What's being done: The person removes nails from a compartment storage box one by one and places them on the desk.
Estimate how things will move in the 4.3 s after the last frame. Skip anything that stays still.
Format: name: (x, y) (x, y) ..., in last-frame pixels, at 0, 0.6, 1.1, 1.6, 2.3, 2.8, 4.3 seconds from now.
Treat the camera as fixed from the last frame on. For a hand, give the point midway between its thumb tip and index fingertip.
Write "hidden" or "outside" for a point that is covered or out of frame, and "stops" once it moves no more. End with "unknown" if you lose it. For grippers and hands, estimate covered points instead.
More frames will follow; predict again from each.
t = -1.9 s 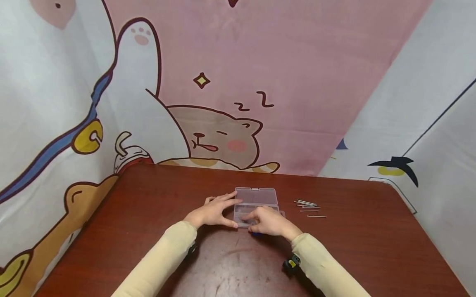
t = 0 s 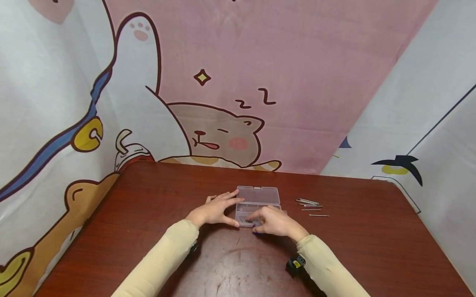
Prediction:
right hand: (255, 227) (257, 226) (253, 219) (251, 221) (252, 222) (253, 222) (262, 214)

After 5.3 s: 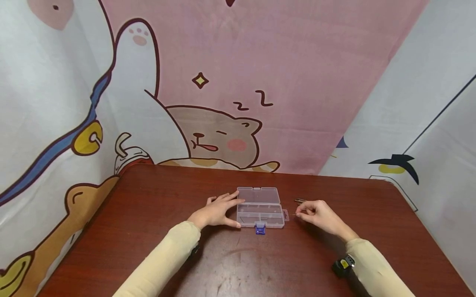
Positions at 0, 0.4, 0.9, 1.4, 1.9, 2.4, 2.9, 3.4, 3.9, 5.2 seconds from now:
right hand: (303, 216) (310, 221) (317, 217) (304, 214) (283, 213) (263, 216) (251, 218) (249, 219) (247, 219) (250, 217)

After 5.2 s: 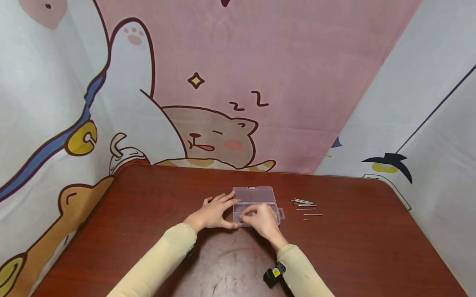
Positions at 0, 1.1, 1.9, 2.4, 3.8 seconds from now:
small silver nail: hidden hidden hidden (303, 214) (313, 218)
right hand: (246, 217) (268, 208) (297, 207) (309, 212) (318, 217)

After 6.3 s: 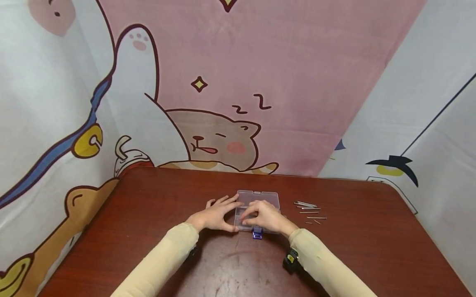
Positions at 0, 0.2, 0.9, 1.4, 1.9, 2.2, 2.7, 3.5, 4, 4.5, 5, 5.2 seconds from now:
right hand: (246, 223) (245, 227) (246, 228) (246, 228) (245, 227) (246, 228) (246, 227) (250, 223) (265, 220) (281, 220) (293, 222) (298, 222)

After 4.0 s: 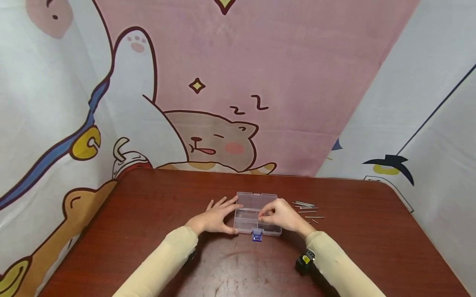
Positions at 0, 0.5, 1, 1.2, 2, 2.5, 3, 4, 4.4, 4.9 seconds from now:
small silver nail: hidden hidden (284, 221) (289, 222) (311, 220) (313, 221) (313, 222) hidden hidden (313, 220)
right hand: (264, 220) (280, 220) (291, 221) (296, 221) (318, 219) (322, 222) (321, 222) (295, 223) (283, 222) (272, 225)

